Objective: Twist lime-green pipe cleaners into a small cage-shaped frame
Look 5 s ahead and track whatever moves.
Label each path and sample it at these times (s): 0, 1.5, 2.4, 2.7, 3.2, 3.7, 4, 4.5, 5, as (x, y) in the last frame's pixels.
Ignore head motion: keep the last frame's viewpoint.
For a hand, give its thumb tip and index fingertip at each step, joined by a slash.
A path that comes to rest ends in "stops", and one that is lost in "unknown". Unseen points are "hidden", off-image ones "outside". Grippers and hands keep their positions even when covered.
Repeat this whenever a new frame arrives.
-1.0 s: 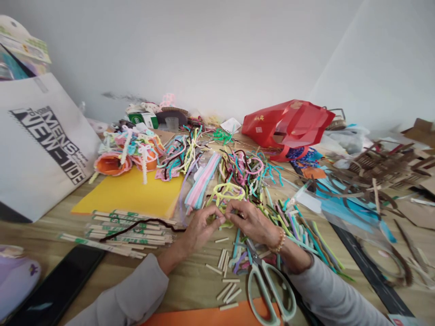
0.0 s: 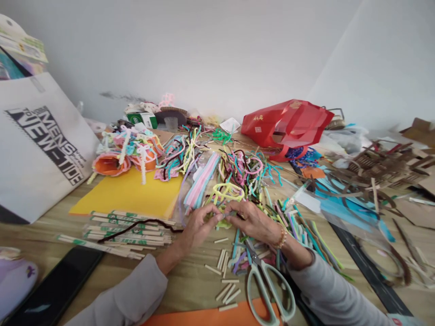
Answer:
left hand: (222, 215)/(221, 221) (222, 216)/(222, 220) (221, 215)/(219, 220) (221, 216)/(221, 220) (220, 216)/(220, 220) (221, 217)/(221, 221) (221, 218)/(220, 220) (218, 215)/(219, 216) (218, 218)/(223, 206)

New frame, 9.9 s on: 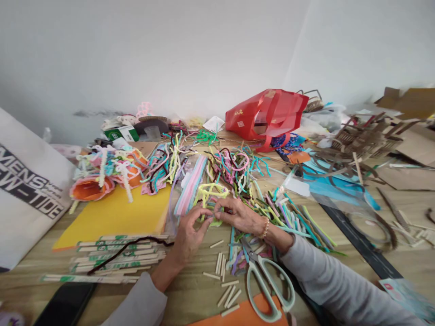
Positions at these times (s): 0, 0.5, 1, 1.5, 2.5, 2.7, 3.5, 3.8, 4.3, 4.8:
right hand: (215, 215)/(217, 220) (215, 217)/(217, 221) (215, 217)/(217, 221) (218, 218)/(218, 222) (217, 220)/(219, 223) (218, 220)/(220, 223) (218, 220)/(219, 225) (218, 219)/(218, 224) (214, 226)/(215, 231) (214, 222)/(214, 224)

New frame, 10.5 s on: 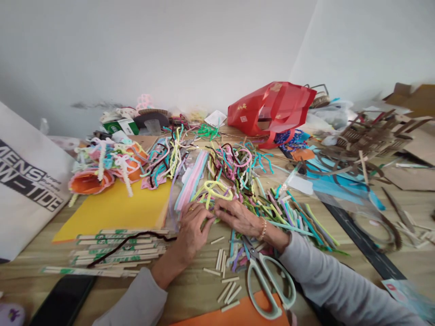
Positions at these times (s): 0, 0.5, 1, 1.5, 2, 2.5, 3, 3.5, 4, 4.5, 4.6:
left hand: (213, 217)/(213, 223) (215, 216)/(215, 224) (213, 214)/(211, 215) (207, 215)/(207, 217) (209, 213)/(211, 209) (210, 215)/(215, 216) (207, 216)/(213, 212) (199, 205)/(197, 198) (203, 210)/(201, 200) (205, 196)/(205, 190) (208, 198)/(209, 193)
right hand: (216, 214)/(218, 219) (216, 211)/(216, 214) (216, 212)/(212, 213) (218, 211)/(214, 213) (218, 211)/(210, 211) (223, 211)/(215, 214) (217, 215)/(209, 202) (218, 215)/(218, 211) (218, 213)/(205, 206) (223, 209)/(216, 202) (224, 209)/(218, 201)

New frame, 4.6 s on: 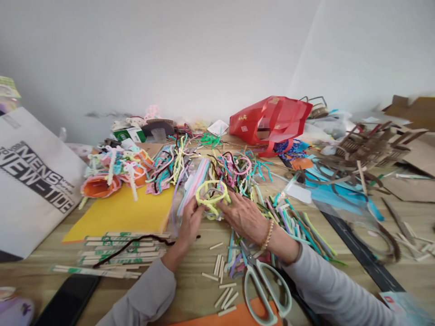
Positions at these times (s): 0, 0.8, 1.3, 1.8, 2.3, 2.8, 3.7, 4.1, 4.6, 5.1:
left hand: (208, 204)/(209, 199) (221, 222)/(220, 214) (216, 214)/(217, 212) (217, 215)/(216, 212) (218, 216)/(216, 214) (218, 216)/(217, 211) (223, 219)/(222, 213) (221, 218)/(221, 216) stops
right hand: (223, 215)/(218, 207) (225, 216)/(222, 219) (225, 213)/(215, 204) (228, 210)/(224, 211) (229, 205)/(226, 207) (225, 209)/(224, 213) (225, 212)/(224, 217) (225, 213)/(225, 217) (223, 214)/(221, 216) (220, 216)/(217, 212)

